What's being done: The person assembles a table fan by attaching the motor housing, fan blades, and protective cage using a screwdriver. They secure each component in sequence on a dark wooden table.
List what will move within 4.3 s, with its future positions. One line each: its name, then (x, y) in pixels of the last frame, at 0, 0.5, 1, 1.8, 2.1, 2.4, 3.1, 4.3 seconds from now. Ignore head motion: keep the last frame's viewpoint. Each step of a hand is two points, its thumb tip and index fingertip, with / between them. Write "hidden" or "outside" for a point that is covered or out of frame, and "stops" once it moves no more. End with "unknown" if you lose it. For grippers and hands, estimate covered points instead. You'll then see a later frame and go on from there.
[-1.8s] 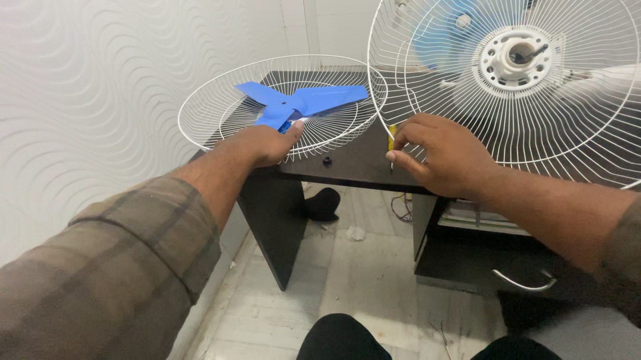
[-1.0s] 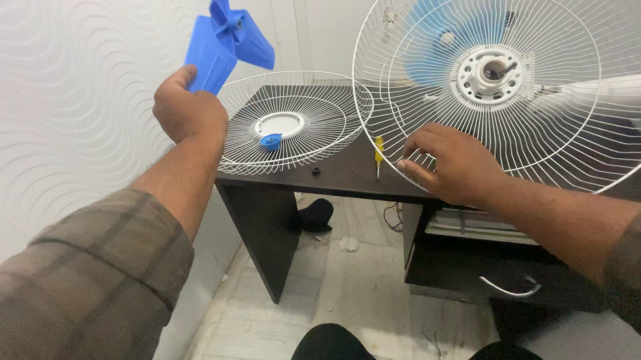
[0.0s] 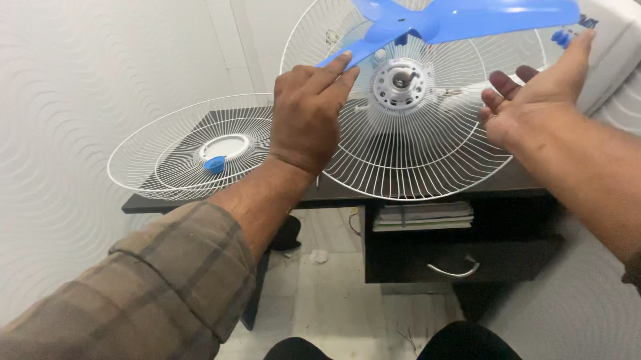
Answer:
blue three-blade fan propeller: (403, 22) (472, 35) (494, 33) (416, 70) (423, 42) (436, 33) (415, 42) (408, 74)
white table fan body with rear cage: (401, 84) (401, 84) (401, 84) (401, 84) (396, 82) (397, 75) (396, 75) (389, 95)
left hand: (343, 86)/(355, 69) (382, 68)/(404, 58) (355, 70)/(287, 28) (292, 111)/(280, 125) (313, 149)/(297, 132) (315, 117)/(312, 124) (312, 117)/(310, 122) (318, 129)/(269, 103)
right hand: (587, 47)/(529, 79) (476, 94)/(496, 29) (474, 67)/(525, 26) (415, 127)/(442, 64) (432, 103)/(443, 47) (450, 74)/(452, 40) (435, 94)/(444, 39) (421, 137)/(436, 81)

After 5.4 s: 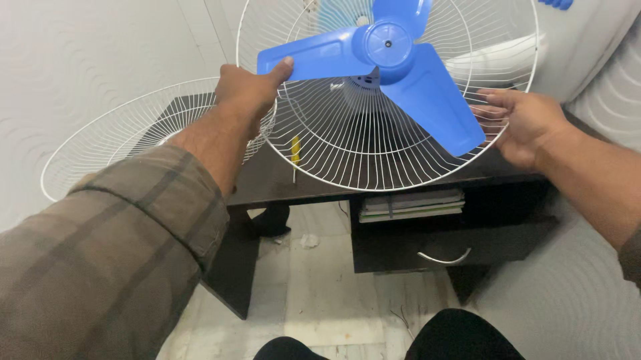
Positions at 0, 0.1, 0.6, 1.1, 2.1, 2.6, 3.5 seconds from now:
blue three-blade fan propeller: (388, 45) (389, 44) (388, 24) (390, 26) (387, 25) (390, 26) (380, 30)
white table fan body with rear cage: (369, 74) (369, 74) (380, 59) (382, 59) (379, 59) (381, 61) (371, 60)
left hand: (289, 59)/(240, 78) (293, 58)/(241, 76) (296, 40)/(294, 58) (294, 61)/(351, 32) (295, 61)/(349, 42) (287, 68)/(342, 44) (287, 52)/(328, 40)
right hand: (496, 94)/(478, 96) (498, 93)/(479, 86) outside/(507, 28) outside/(501, 18) (546, 20)/(500, 43) (617, 11)/(611, 21) (579, 71)/(587, 68)

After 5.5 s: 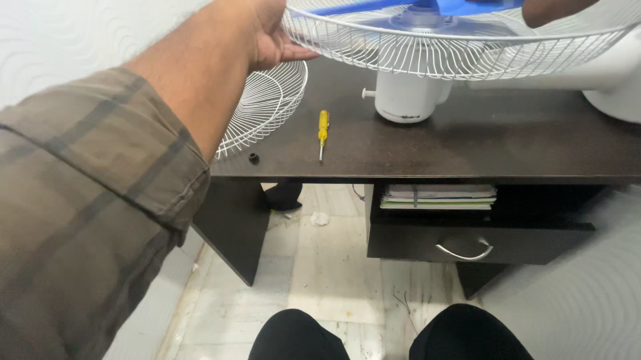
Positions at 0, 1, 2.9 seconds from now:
blue three-blade fan propeller: (426, 5) outside (439, 16)
white table fan body with rear cage: (418, 28) (410, 24) (437, 27)
left hand: outside/(322, 15) (306, 31)/(301, 53) (316, 85)/(282, 70)
right hand: (506, 49)/outside outside unknown

